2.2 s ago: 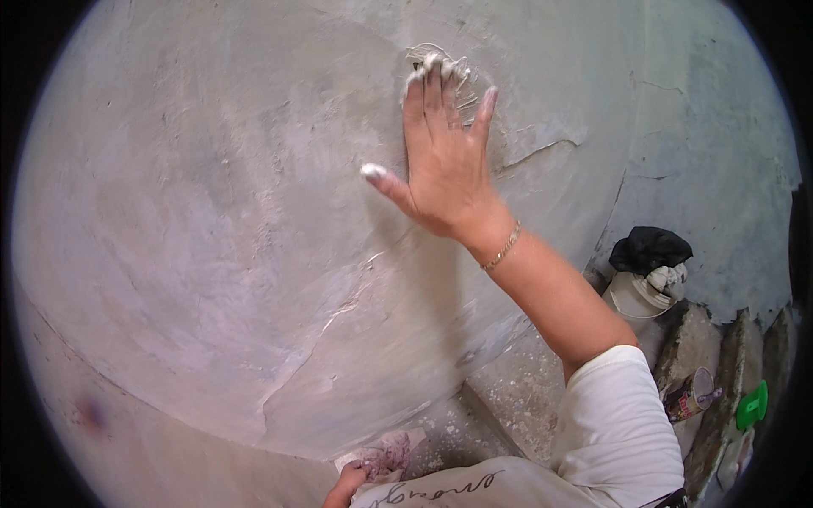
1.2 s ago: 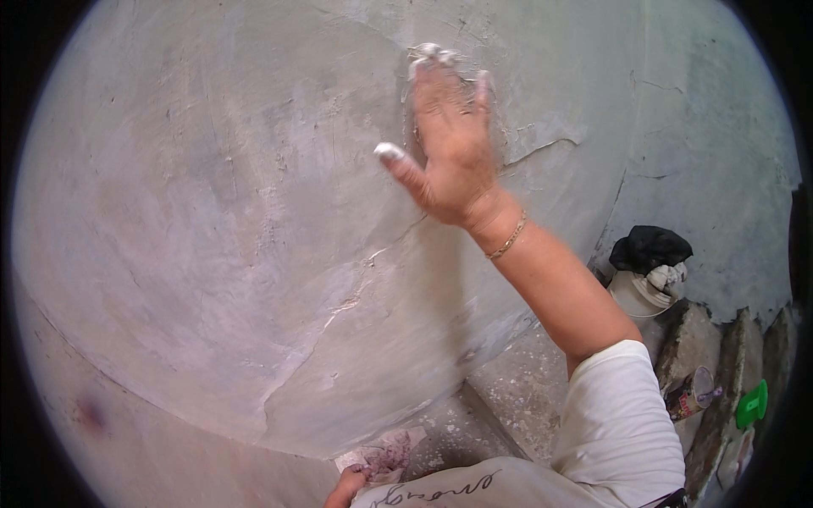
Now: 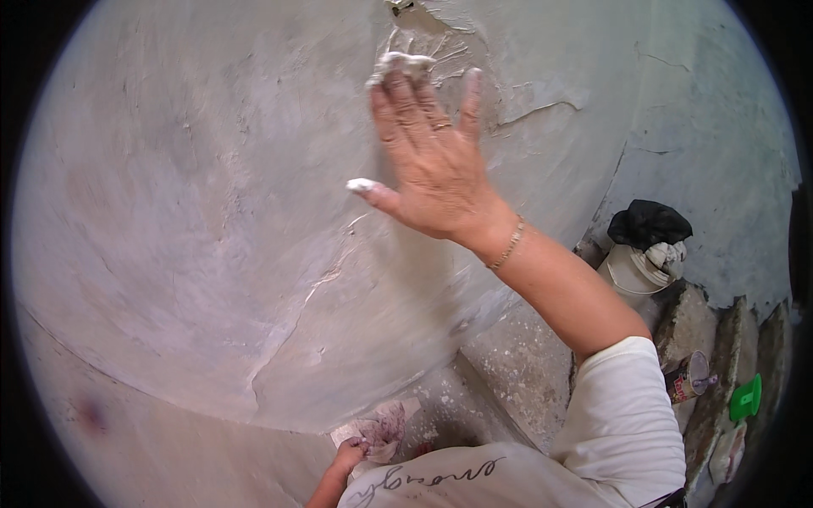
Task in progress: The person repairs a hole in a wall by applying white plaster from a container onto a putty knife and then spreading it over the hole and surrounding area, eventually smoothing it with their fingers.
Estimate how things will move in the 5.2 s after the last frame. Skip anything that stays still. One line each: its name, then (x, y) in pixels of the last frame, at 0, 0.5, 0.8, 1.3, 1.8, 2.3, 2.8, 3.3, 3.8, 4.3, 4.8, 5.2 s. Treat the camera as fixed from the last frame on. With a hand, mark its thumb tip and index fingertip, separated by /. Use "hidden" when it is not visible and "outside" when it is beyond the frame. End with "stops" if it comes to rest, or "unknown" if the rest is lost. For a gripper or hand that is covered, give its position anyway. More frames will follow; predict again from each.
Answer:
right hand: (359, 182)/(377, 84) (350, 111)/(390, 9) (399, 79)/(446, 18) (437, 63)/(440, 37) outside (340, 162)/(362, 87) (391, 68)/(381, 23) (426, 76)/(428, 29) (388, 130)/(414, 43) (435, 202)/(453, 145) (372, 182)/(369, 86) (402, 119)/(412, 25)

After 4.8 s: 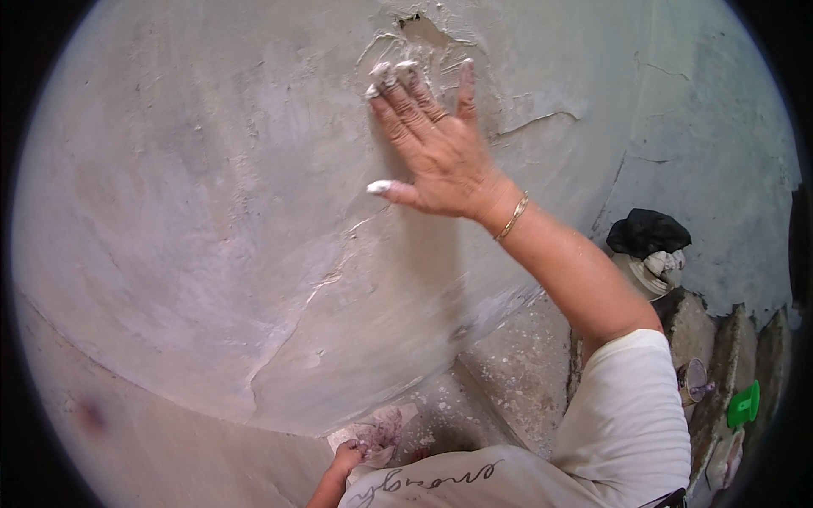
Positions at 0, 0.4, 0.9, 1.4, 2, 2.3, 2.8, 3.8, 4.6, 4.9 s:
right hand: (375, 188)/(373, 96) (404, 128)/(415, 37) (411, 130)/(447, 35) (438, 126)/(506, 64) (418, 108)/(479, 51) (375, 176)/(440, 77) (304, 183)/(338, 68) (305, 148)/(378, 51) (370, 171)/(387, 134) (439, 15)/(440, 38)

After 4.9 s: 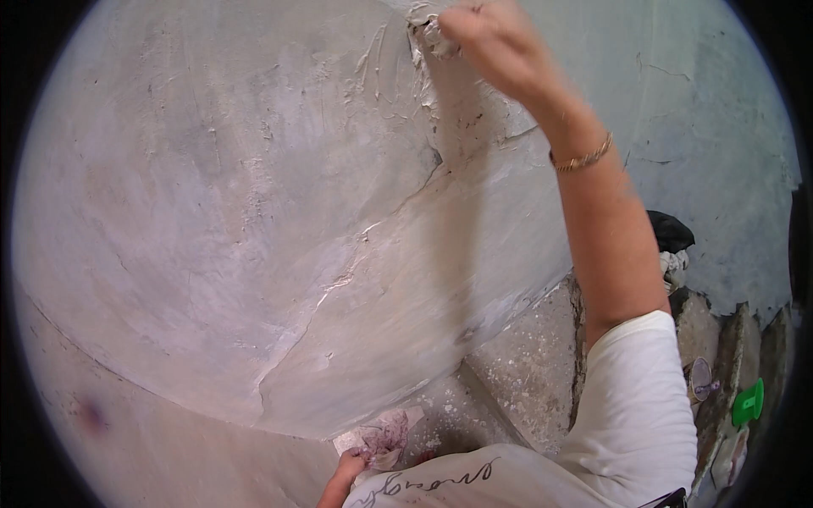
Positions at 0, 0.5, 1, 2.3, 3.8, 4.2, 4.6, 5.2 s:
left hand: (370, 454)/(370, 454) (369, 450)/(370, 450) (371, 449)/(371, 451) (368, 447)/(370, 449) (359, 447)/(360, 447) (376, 437)/(372, 437) (380, 423)/(366, 418) (352, 399)/(343, 401)
right hand: (451, 19)/(451, 41) (449, 9)/(476, 20) (443, 10)/(455, 10) (379, 82)/outside (557, 375)/(555, 377) (570, 422)/(574, 422) (585, 431)/(588, 429) (607, 420)/(606, 416)

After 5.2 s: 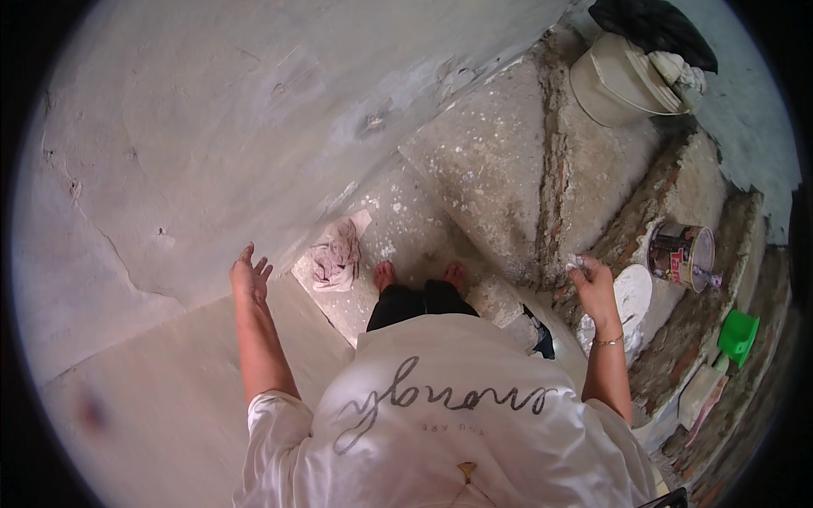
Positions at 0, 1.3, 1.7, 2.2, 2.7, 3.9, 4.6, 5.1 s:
left hand: (246, 247)/(247, 247) (271, 222)/(266, 235) (292, 222)/(285, 232) (301, 249)/(298, 254) (303, 259)/(303, 262) (327, 249)/(330, 252) (361, 188)/(361, 190) (367, 218)/(365, 218)
right hand: (572, 270)/(572, 261) (581, 266)/(577, 259) (591, 270)/(587, 265) (573, 252)/(570, 245) (543, 195)/(543, 192) (550, 243)/(550, 238) (594, 267)/(591, 262) (680, 312)/(672, 288)

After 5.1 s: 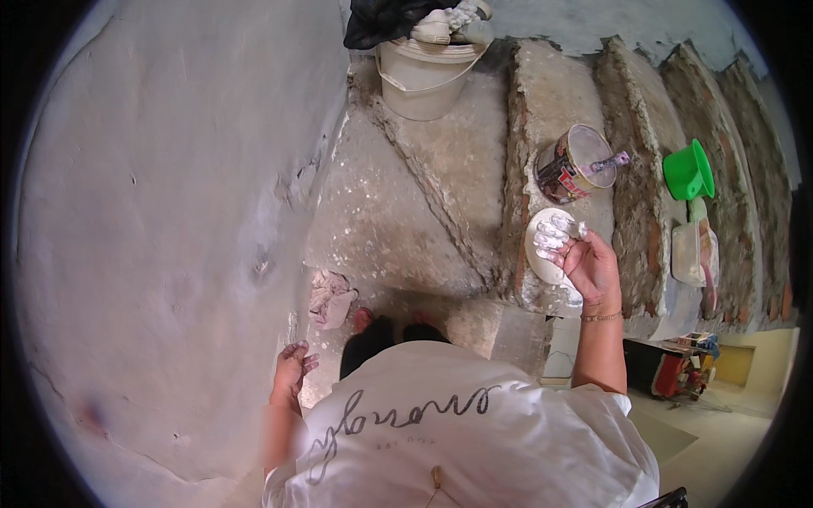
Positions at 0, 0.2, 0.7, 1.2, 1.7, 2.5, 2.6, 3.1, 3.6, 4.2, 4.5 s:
green plastic water dipper: (689, 173) (689, 173) (689, 173) (689, 173) (689, 173) (692, 170) (692, 168) (696, 177) (652, 183) (564, 218) (558, 221)
left hand: (304, 345)/(304, 343) (289, 338)/(288, 336) (292, 287)/(293, 290) (527, 189)/(526, 196) (630, 173)/(619, 185) (712, 172)/(699, 189) (711, 178)/(699, 190) (708, 191)/(691, 202) (655, 221)/(637, 234) (552, 271)/(540, 277) (553, 277)/(538, 281)
right hand: (590, 232)/(565, 219) (601, 240)/(584, 229) (591, 279)/(585, 271) (595, 271)/(588, 262) (591, 274)/(584, 265) (593, 288)/(587, 280) (594, 289)/(588, 281) (593, 284)/(587, 275) (587, 259)/(580, 251) (562, 229)/(555, 231) (557, 233)/(550, 237)

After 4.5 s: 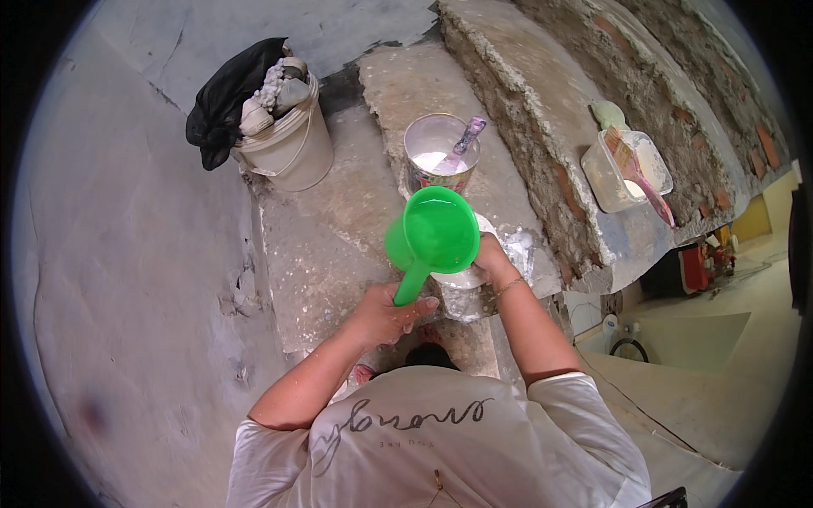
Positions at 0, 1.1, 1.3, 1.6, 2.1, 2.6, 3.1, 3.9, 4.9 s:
green plastic water dipper: (434, 234) (414, 234) (415, 235) (414, 238) (417, 236) (424, 236) (424, 235) (424, 229) (417, 231)
left hand: (431, 304)/(421, 312) (396, 310)/(391, 318) (394, 312)/(393, 318) (402, 314)/(392, 321) (409, 312)/(400, 317) (421, 313)/(409, 316) (424, 311)/(411, 313) (409, 311)/(400, 314) (399, 320)/(393, 318)

